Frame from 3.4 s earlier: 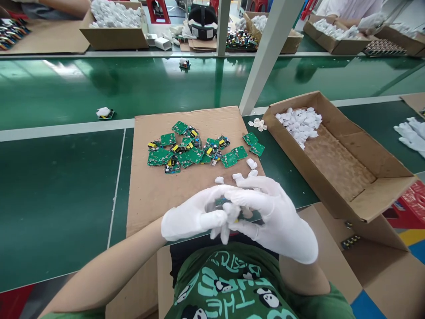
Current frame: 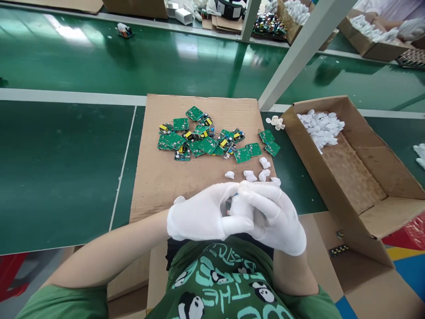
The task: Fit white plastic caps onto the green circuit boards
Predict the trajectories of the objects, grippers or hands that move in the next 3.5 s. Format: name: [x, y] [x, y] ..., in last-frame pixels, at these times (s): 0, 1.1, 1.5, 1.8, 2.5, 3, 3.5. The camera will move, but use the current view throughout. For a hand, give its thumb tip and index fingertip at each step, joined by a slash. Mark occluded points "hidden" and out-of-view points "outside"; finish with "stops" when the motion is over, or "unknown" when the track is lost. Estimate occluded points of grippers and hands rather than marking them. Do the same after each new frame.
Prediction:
green circuit board: [232, 207] [227, 209] hidden [230, 91] [209, 79] stops
white plastic cap: [240, 206] hidden hidden [229, 84] [208, 72] stops
green circuit board: [175, 142] [175, 142] [175, 142] [188, 147] [223, 160] [234, 176] [241, 181]
white plastic cap: [250, 175] [250, 175] [250, 175] [250, 175] [248, 171] [252, 194] [264, 190]
left hand: [249, 224]/[244, 217] [252, 206]/[243, 219] [234, 161]/[234, 153] [180, 143]/[178, 136] [224, 153]/[232, 148] [232, 167]/[245, 160] [242, 166]/[252, 173]
right hand: [238, 218]/[240, 194] [234, 219]/[246, 183] [236, 164]/[226, 151] [229, 91]/[229, 89] [252, 176]/[241, 176] [251, 204]/[257, 191] [257, 203]/[264, 189]

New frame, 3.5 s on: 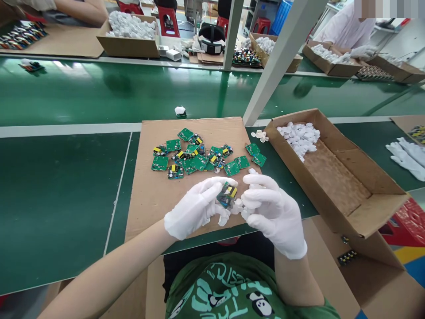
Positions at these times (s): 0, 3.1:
green circuit board: [227, 194] [221, 224]
white plastic cap: [247, 200] [216, 217]
left hand: [227, 180]/[238, 185] [236, 216]/[226, 230]
right hand: [243, 213]/[247, 199] [223, 233]/[225, 204]

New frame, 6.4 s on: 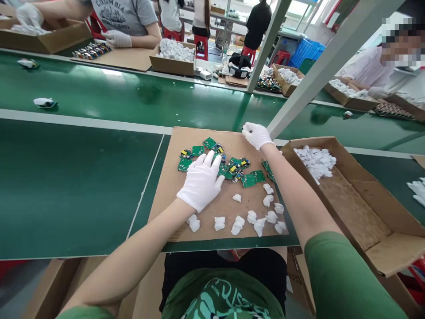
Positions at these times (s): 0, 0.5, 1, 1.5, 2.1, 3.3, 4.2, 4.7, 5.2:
green circuit board: hidden hidden hidden [234, 171] [246, 191] [251, 203] [240, 216] [251, 222] [240, 222]
white plastic cap: [238, 225] [238, 225] [243, 228] [255, 224] [267, 229] [259, 206] [248, 216] [248, 222] [245, 221]
left hand: [220, 174]/[220, 156] [219, 177]/[224, 162] [218, 174]/[220, 161] [239, 179]/[235, 165] [252, 197]/[251, 183] [250, 197]/[255, 191] [257, 228]/[260, 229] [259, 209]/[250, 225] [251, 234]/[256, 232]
right hand: [244, 126]/[245, 126] [247, 211]/[241, 202] [247, 225]/[241, 218] [248, 232]/[247, 216] [280, 240]/[271, 227] [255, 214]/[262, 196] [245, 225]/[243, 214] [243, 233]/[259, 214] [235, 237]/[244, 215]

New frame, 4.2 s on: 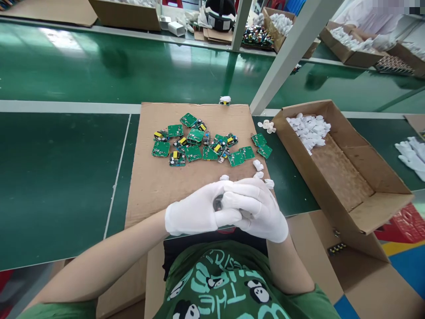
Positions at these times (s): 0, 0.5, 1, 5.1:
green circuit board: [225, 102] [225, 102] [225, 102] [241, 97]
white plastic cap: [225, 98] [225, 98] [225, 98] [241, 92]
green circuit board: [222, 203] [239, 207] [223, 208] [218, 99]
white plastic cap: [231, 202] [231, 208] [228, 206] [217, 94]
green circuit board: [195, 136] [195, 136] [195, 136] [186, 135]
left hand: [241, 214]/[245, 214] [242, 194]/[234, 211] [235, 220]/[240, 217] [195, 151]/[197, 135]
right hand: [228, 211]/[224, 201] [226, 220]/[241, 201] [219, 224]/[226, 201] [209, 97]/[216, 98]

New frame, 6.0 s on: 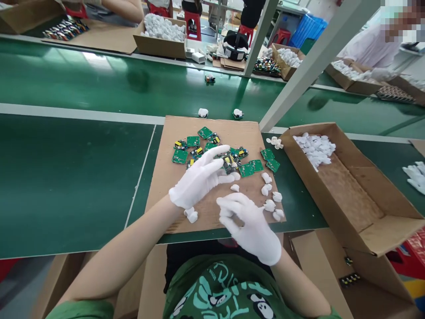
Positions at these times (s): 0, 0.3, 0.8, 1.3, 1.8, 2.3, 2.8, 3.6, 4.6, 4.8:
green circuit board: [229, 164] [240, 179] [260, 188] [263, 193] [271, 196] [268, 210] [254, 206] [223, 212] hidden hidden
white plastic cap: [224, 217] [252, 209] [269, 205] [265, 198] [266, 202] [249, 207] [243, 207] hidden hidden [356, 214]
left hand: [226, 158]/[231, 147] [238, 169]/[247, 167] [253, 203]/[258, 172] [247, 197]/[259, 178] [248, 205]/[259, 181] [262, 215]/[255, 216] [252, 194]/[245, 216] [251, 228]/[255, 227] [379, 261]/[340, 275] [383, 257]/[348, 261]
right hand: [225, 213]/[215, 202] [248, 212]/[248, 202] [267, 202]/[267, 191] [260, 199]/[265, 186] [253, 212]/[270, 206] [241, 227]/[254, 206] [240, 224]/[245, 209] [234, 216]/[227, 199] [289, 270]/[309, 231] [305, 271]/[311, 239]

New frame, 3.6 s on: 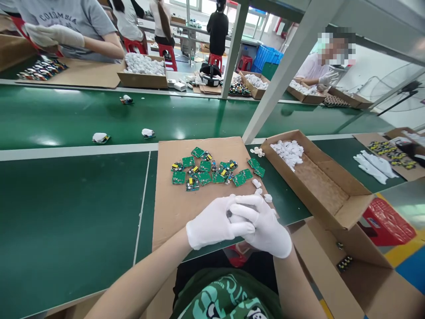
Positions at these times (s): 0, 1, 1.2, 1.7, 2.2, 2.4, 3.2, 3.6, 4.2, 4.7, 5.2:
green circuit board: [232, 215] hidden outside outside [227, 146] [228, 134] [276, 119] stops
white plastic cap: hidden hidden [375, 195] [263, 146] [233, 133] [227, 130] [277, 114] stops
green circuit board: [179, 177] [179, 177] [179, 177] [179, 177] [179, 177] [181, 177] [191, 206] [231, 196] [259, 196] [267, 189] [270, 194]
white plastic cap: [199, 230] [199, 230] [199, 230] [199, 230] [199, 230] [199, 230] [237, 216] [281, 207] [299, 208] [280, 193] [283, 195]
left hand: [253, 227]/[256, 226] [329, 225]/[316, 244] [334, 223]/[320, 233] [313, 236]/[307, 239] [197, 192]/[191, 181] [196, 193]/[192, 178] [189, 203]/[194, 194] [233, 191]/[233, 185] [274, 188]/[256, 184] [270, 186]/[266, 176] [272, 193]/[266, 181]
right hand: [238, 221]/[231, 208] [285, 251]/[290, 217] [295, 248]/[294, 223] [288, 244]/[283, 217] [223, 143]/[221, 147] [219, 135]/[220, 130] [239, 212]/[225, 200] [277, 217]/[264, 195] [299, 194]/[291, 198] [278, 197]/[276, 183] [279, 198]/[277, 193]

